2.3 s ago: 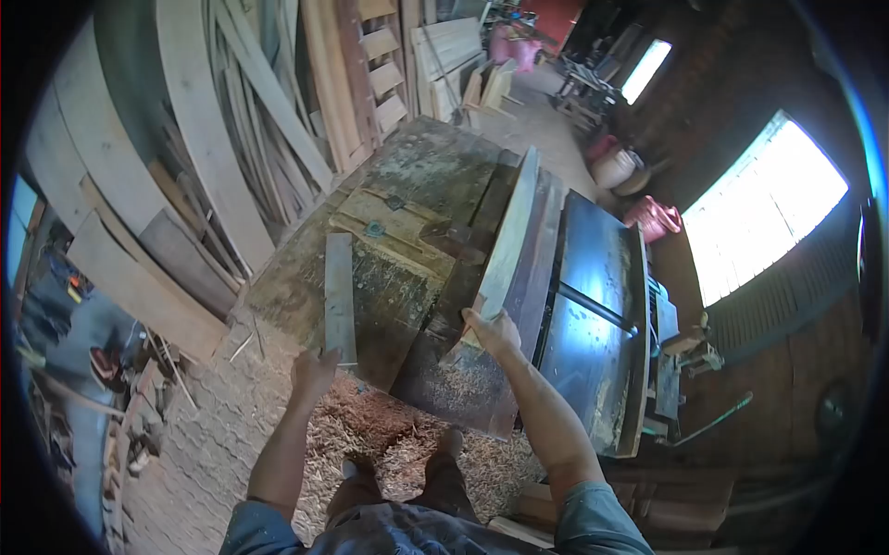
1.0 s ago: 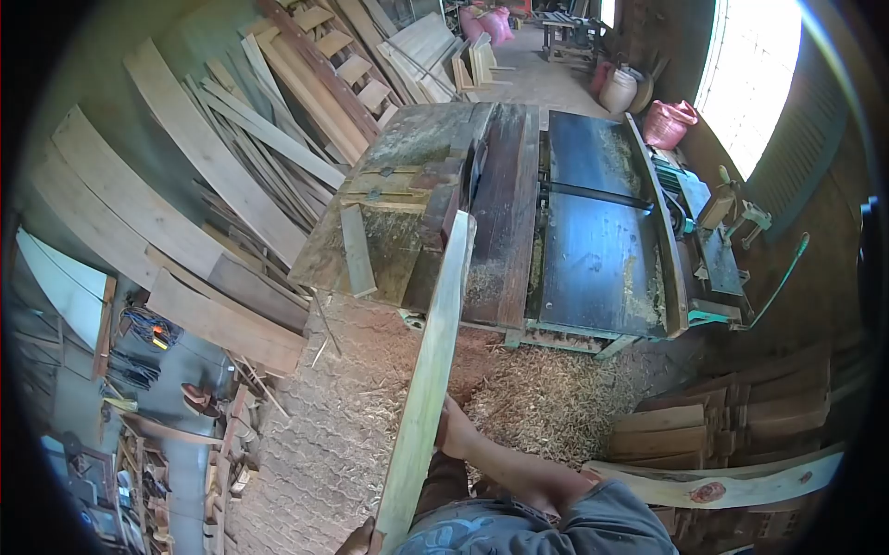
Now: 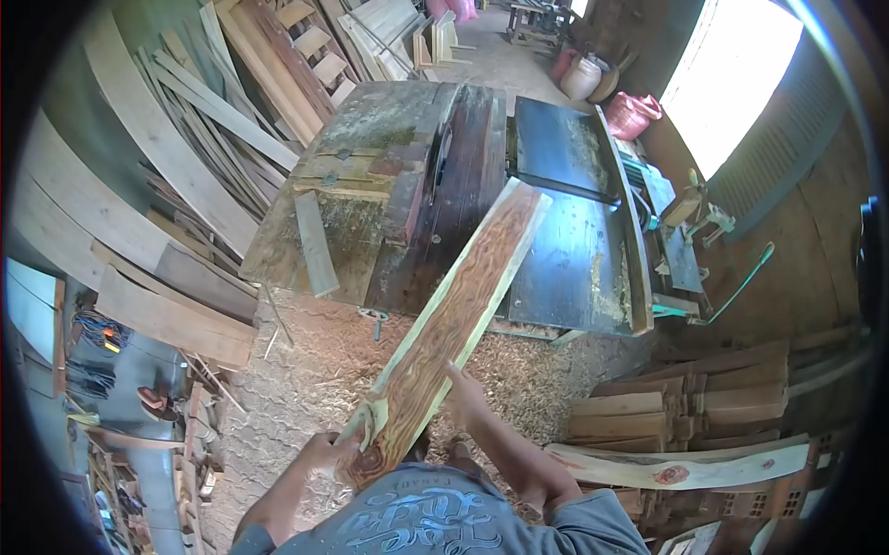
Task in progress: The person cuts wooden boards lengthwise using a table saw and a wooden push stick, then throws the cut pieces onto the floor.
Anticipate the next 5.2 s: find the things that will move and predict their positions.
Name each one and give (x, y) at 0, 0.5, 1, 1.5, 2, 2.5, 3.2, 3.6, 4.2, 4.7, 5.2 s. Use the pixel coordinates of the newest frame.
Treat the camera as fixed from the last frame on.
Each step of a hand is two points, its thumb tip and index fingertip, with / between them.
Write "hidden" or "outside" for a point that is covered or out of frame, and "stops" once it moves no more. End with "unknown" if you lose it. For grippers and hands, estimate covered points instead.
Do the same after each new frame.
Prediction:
long pale board with reddish grain: (444, 330) (447, 304) (459, 287) (471, 270) (502, 264) (519, 242) (486, 241) (416, 261) (404, 291) (422, 304) (398, 371)
left hand: (356, 444)/(351, 446) (365, 366)/(360, 367) unknown

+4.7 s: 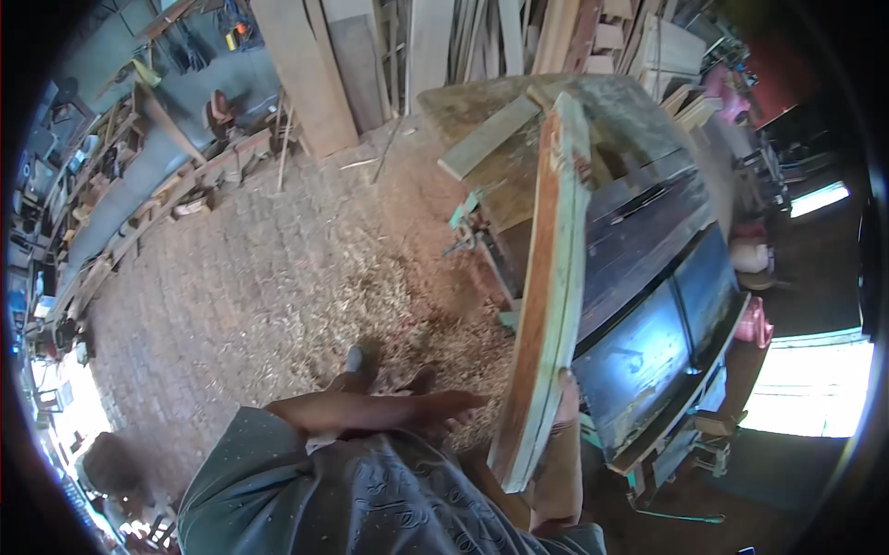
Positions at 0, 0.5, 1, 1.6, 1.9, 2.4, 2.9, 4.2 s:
long pale board with reddish grain: (551, 291) (482, 318) (393, 332) (420, 359) (455, 328) (473, 301) (477, 297) (502, 284)
left hand: (484, 404)/(479, 413) (398, 412)/(417, 415) (269, 416)/(284, 425) (257, 391)/(276, 407) (294, 386)/(302, 383) (296, 353)/(327, 358) (309, 365)/(335, 360) (334, 366)/(359, 346)
right hand: (566, 370)/(543, 359) (474, 367)/(457, 349) (402, 345)/(428, 321) (427, 369)/(442, 347) (495, 314)/(487, 308) (530, 285)/(517, 282) (534, 274)/(523, 276) (551, 262)/(543, 263)

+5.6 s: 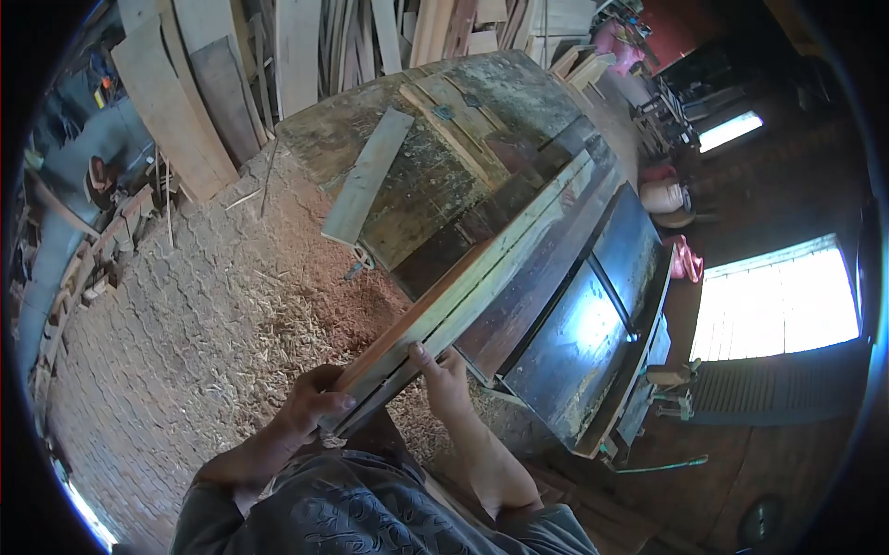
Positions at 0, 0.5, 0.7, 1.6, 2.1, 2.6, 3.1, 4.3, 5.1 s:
long pale board with reddish grain: (472, 284) (495, 256) (514, 239) (507, 233) (545, 192) (552, 200) (552, 204) (576, 188) (597, 171)
short flat wooden push stick: (367, 175) (367, 175) (367, 175) (367, 175) (367, 175) (367, 175) (360, 280) (475, 339) (513, 306)
left hand: (344, 402)/(355, 385) (383, 365)/(388, 353) (403, 341)/(404, 335) (424, 286)/(410, 308) (472, 244)/(466, 259) (426, 214)/(399, 190) (378, 331)/(358, 295) (477, 365)/(466, 358) (516, 328)/(515, 330)
right hand: (414, 345)/(412, 343) (448, 305)/(446, 317) (471, 287)/(464, 291) (439, 321)/(436, 322) (478, 279)/(472, 282) (505, 255)/(499, 262) (510, 249)/(500, 257) (533, 228)/(518, 243) (522, 305)/(516, 320)

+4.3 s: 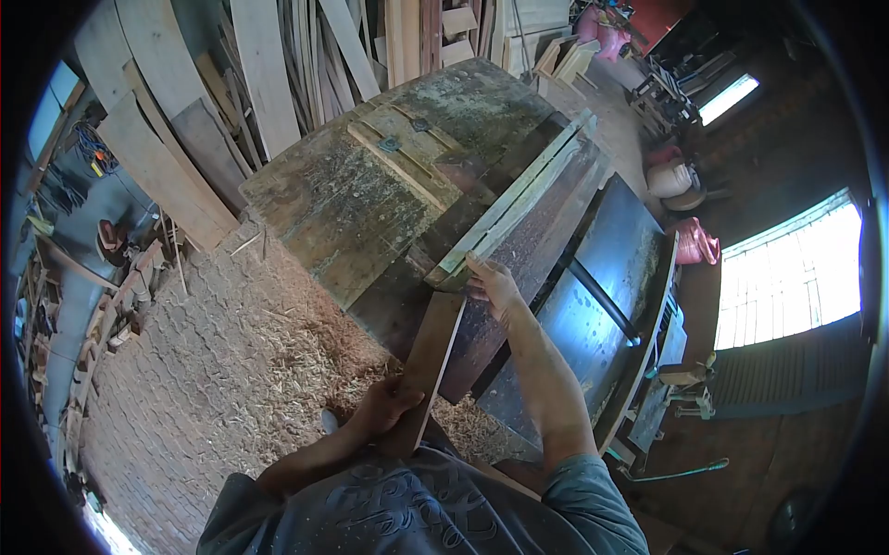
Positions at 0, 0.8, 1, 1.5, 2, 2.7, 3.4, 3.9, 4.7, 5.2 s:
long pale board with reddish grain: (517, 201) (546, 173) (553, 170) (565, 162) (570, 164) (602, 167) stops
short flat wooden push stick: (425, 369) (467, 332) (477, 326) (496, 314) (505, 304) (442, 356) (448, 352) (505, 237) (535, 276) (513, 249)
left hand: (421, 397)/(417, 388) (466, 357)/(468, 358) (476, 348)/(477, 351) (499, 326)/(503, 331) (513, 309)/(514, 312) (442, 388)/(431, 378) (443, 390)/(430, 382) (491, 276)/(475, 266) (519, 304)/(503, 296) (498, 299)/(488, 293)
right hand: (470, 253)/(464, 269) (470, 332)/(468, 348) (480, 324)/(481, 340) (500, 303)/(498, 319) (512, 288)/(505, 301) (559, 225)/(556, 239) (546, 202)/(541, 213) (551, 239)/(543, 246) (574, 243)/(564, 242) (562, 246)/(553, 245)

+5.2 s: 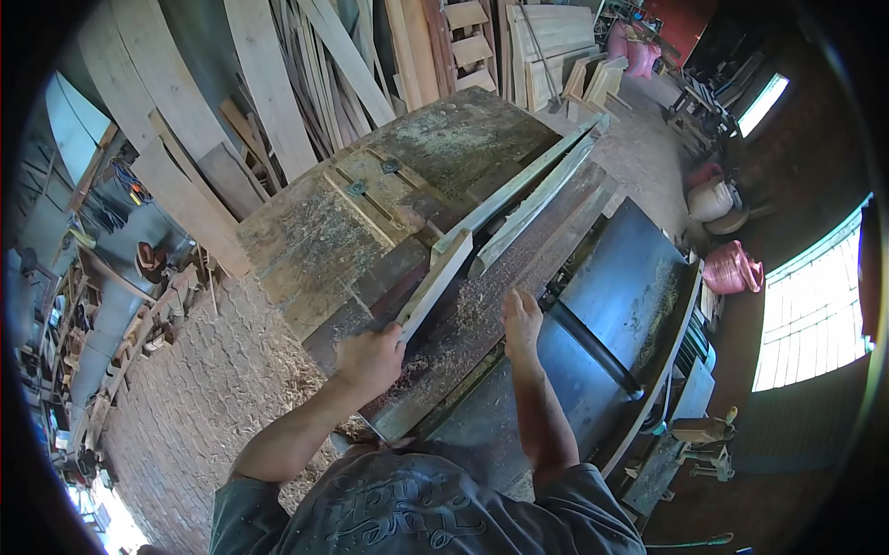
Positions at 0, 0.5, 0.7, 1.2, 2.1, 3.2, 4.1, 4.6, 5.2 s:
long pale board with reddish grain: (536, 201) (557, 200) (555, 209) (545, 243) (545, 274) (549, 276) (454, 375) (365, 424) (319, 447)
short flat wooden push stick: (428, 296) (441, 321) (372, 338) (319, 322) (309, 319) stops
thin sawn plank with reddish center: (507, 193) (508, 191) (508, 191) (508, 191) (512, 188) (511, 127) stops
left hand: (402, 348)/(392, 341) (411, 370)/(402, 362) (361, 386)/(352, 384) (316, 353)/(311, 351) (450, 256)/(441, 247) (379, 284)/(369, 272) (345, 375)/(337, 358) (311, 442)/(314, 434) (266, 452)/(271, 446)
right hand: (514, 290)/(509, 288) (509, 249)/(528, 258) (516, 258)/(530, 266) (512, 317)/(509, 314) (453, 370)/(466, 371) (451, 369)/(464, 367) (373, 450)/(387, 439) (314, 472)/(324, 462) (332, 451)/(332, 442)

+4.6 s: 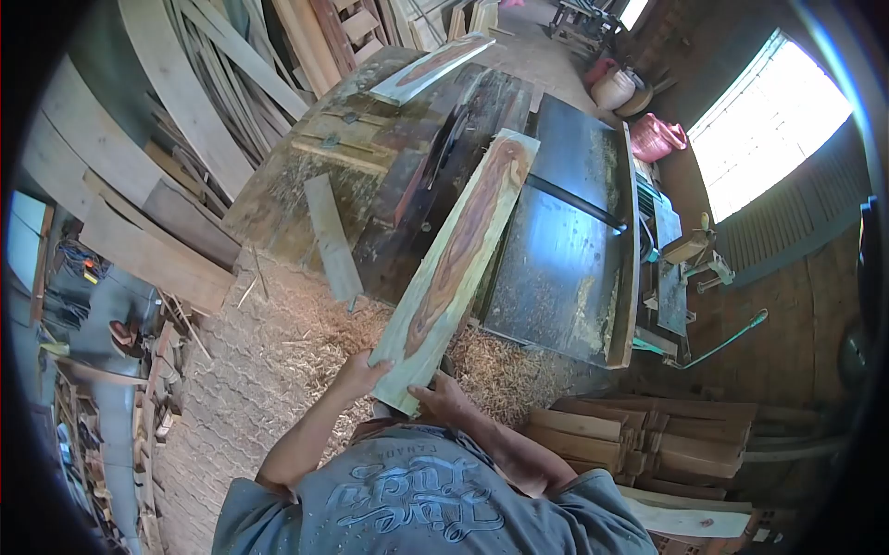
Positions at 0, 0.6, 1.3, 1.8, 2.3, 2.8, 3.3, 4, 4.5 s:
long pale board with reddish grain: (458, 266) (433, 304) (436, 303) (434, 308) (435, 305) (426, 323) (418, 335) (439, 330) (445, 350)
left hand: (391, 364)/(388, 362) (353, 405)/(351, 402) (359, 414)/(357, 413) (350, 408)/(349, 412) (348, 407)/(347, 412) (328, 424)/(337, 431) (328, 444)/(337, 444) (337, 488)/(319, 490) (317, 485)/(308, 475)
right hand: (412, 389)/(413, 379) (419, 354)/(412, 353) (415, 352)/(409, 346) (411, 356)/(405, 348) (420, 341)/(409, 336) (403, 361)/(400, 356) (414, 348)/(410, 345) (463, 324)/(424, 326) (478, 347)/(436, 343)

